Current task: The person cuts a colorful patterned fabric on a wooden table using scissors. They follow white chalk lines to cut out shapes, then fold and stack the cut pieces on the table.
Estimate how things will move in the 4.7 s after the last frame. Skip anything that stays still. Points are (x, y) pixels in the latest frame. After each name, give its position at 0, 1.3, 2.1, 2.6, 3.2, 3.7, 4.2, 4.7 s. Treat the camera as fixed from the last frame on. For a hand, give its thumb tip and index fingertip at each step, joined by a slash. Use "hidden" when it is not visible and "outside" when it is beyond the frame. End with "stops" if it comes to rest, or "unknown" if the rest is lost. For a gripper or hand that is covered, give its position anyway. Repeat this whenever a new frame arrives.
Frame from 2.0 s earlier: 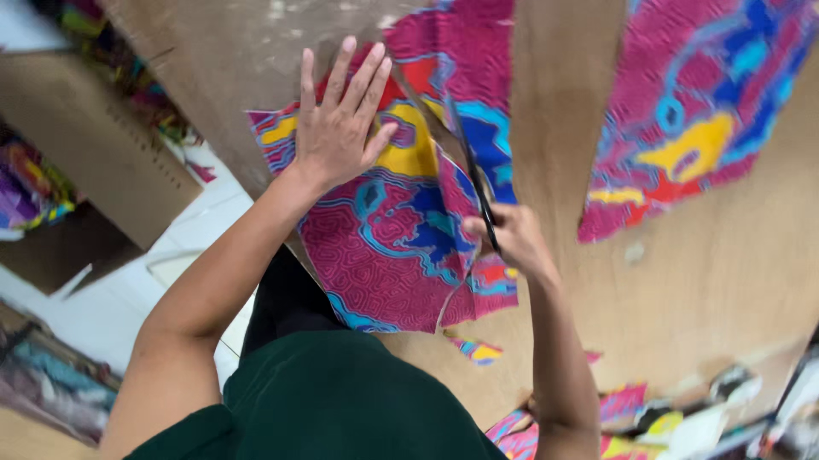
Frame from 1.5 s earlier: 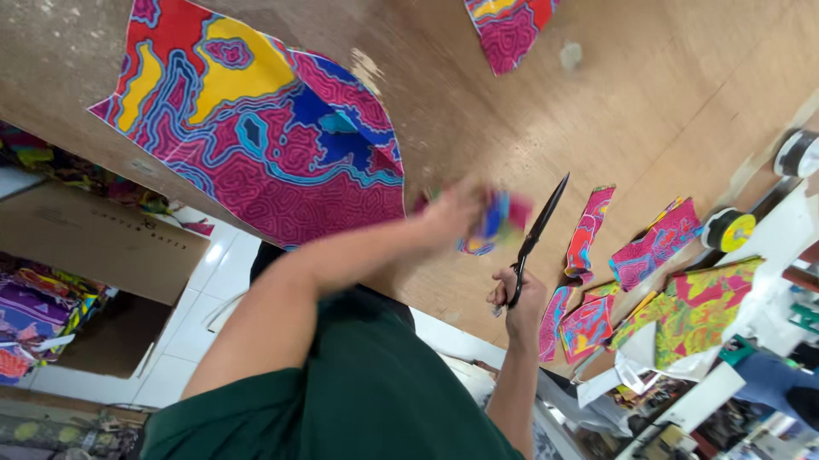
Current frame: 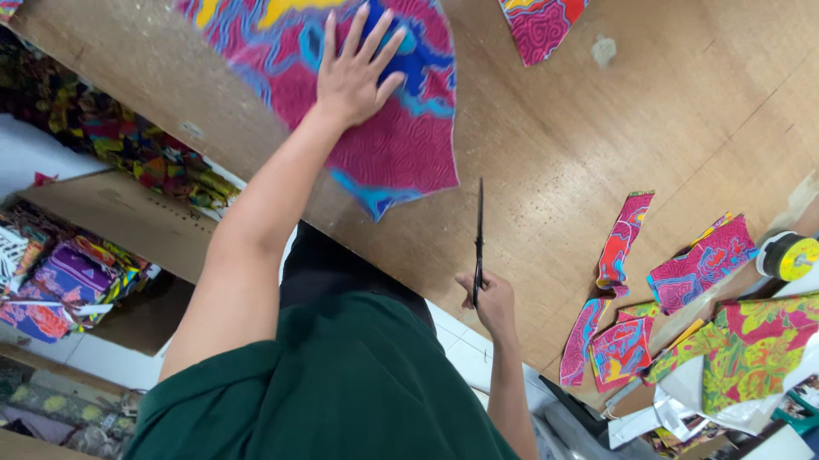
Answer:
black tailor scissors: (479, 249) (413, 263) (486, 265) (458, 262) (405, 267) (394, 237) (396, 243) (521, 204)
layered pink and green fabric sleeve piece: (352, 83) (397, 139) (382, 116) (465, 125) (456, 113) (448, 105) (456, 104) (485, 83)
left hand: (402, 78)/(400, 31) (360, 194)/(356, 191) (455, 235)/(472, 215) (533, 146)/(556, 119) (451, 181)/(453, 180) (449, 184)/(456, 176) (442, 178)/(456, 169) (434, 171)/(433, 164)
right hand: (459, 277)/(463, 286) (410, 291)/(417, 295) (458, 287)/(453, 288) (442, 281)/(441, 284) (397, 287)/(391, 292) (389, 253)/(372, 262) (385, 262)/(376, 269) (511, 216)/(522, 242)

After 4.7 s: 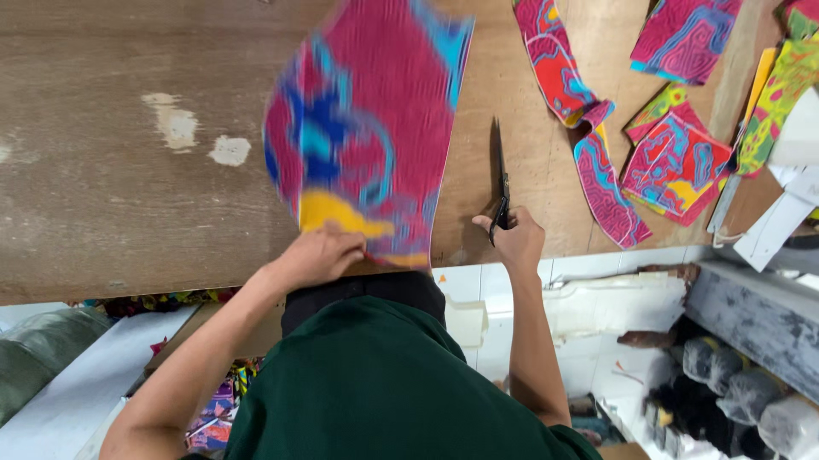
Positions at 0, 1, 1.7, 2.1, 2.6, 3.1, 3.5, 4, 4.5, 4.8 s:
black tailor scissors: (500, 185) (510, 159) (527, 118) (527, 118) (527, 118) (527, 118) (527, 118) (527, 118) (527, 118) (539, 151)
layered pink and green fabric sleeve piece: (365, 141) (390, 131) (361, 121) (386, 79) (429, 135) (542, 166) outside outside stops
left hand: (358, 251)/(356, 245) (385, 57)/(384, 40) (270, 175)/(238, 150) (324, 172)/(327, 162) (396, 158)/(411, 157) (420, 141)/(438, 145) (472, 145)/(456, 103) (465, 169)/(442, 136) (472, 185)/(457, 153) (380, 82)/(370, 68)
right hand: (474, 217)/(510, 228) (492, 200)/(516, 195) (391, 105)/(404, 50) (437, 56)/(446, 37) (499, 170)/(501, 145) (572, 181)/(581, 168) outside outside (613, 156)/(622, 155) (534, 205)/(542, 182)

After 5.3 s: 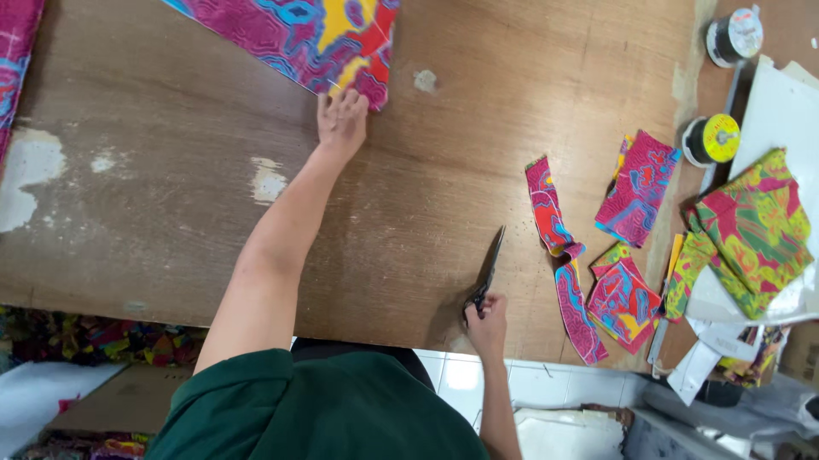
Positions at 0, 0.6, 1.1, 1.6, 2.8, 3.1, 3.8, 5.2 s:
black tailor scissors: (485, 277) (490, 297) (464, 288) (431, 328) (373, 323) (371, 321) (367, 295) (381, 253)
chalk-marked pink patterned fabric panel: (307, 38) (363, 184) (247, 209) (204, 216) (222, 252) (222, 244) (231, 210) (235, 203)
left hand: (364, 114)/(364, 114) (355, 166)/(356, 133) (230, 216)/(208, 185) (328, 267)/(338, 238) (342, 250)/(353, 227) (343, 248)/(353, 225) (383, 213)/(397, 193) (387, 211)/(401, 185)
right hand: (470, 304)/(485, 299) (466, 309)/(470, 325) (445, 309)/(461, 323) (416, 344)/(416, 358) (368, 351)/(376, 360) (367, 344)/(371, 349) (356, 312)/(355, 324) (371, 262)/(364, 281)

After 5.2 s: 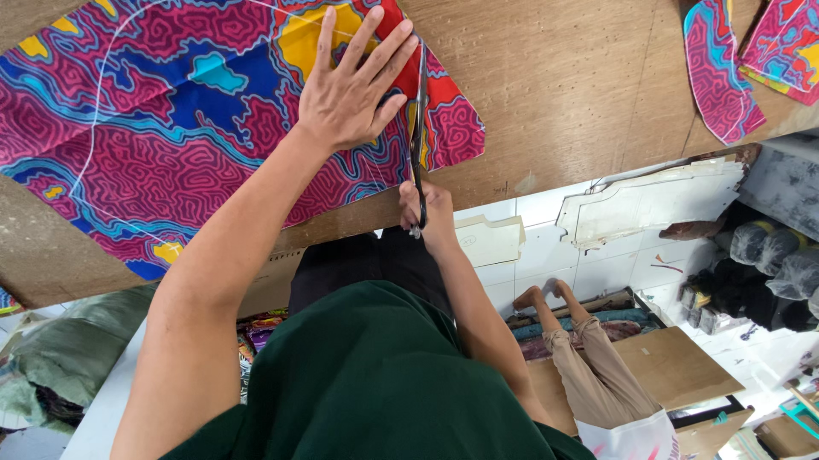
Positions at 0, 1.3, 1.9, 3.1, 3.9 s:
black tailor scissors: (418, 147) (496, 211) (383, 235) (250, 238) (275, 197)
chalk-marked pink patterned fabric panel: (224, 115) (271, 101) (240, 102) (203, 95) (189, 57)
left hand: (401, 100)/(409, 41) (402, 73)/(380, 24) (220, 250)/(207, 241) (191, 217)/(206, 224) (197, 209)/(207, 223)
right hand: (405, 187)/(406, 208) (474, 244)/(484, 252) (384, 272)/(401, 272) (246, 278)/(267, 286) (294, 229)/(308, 231)

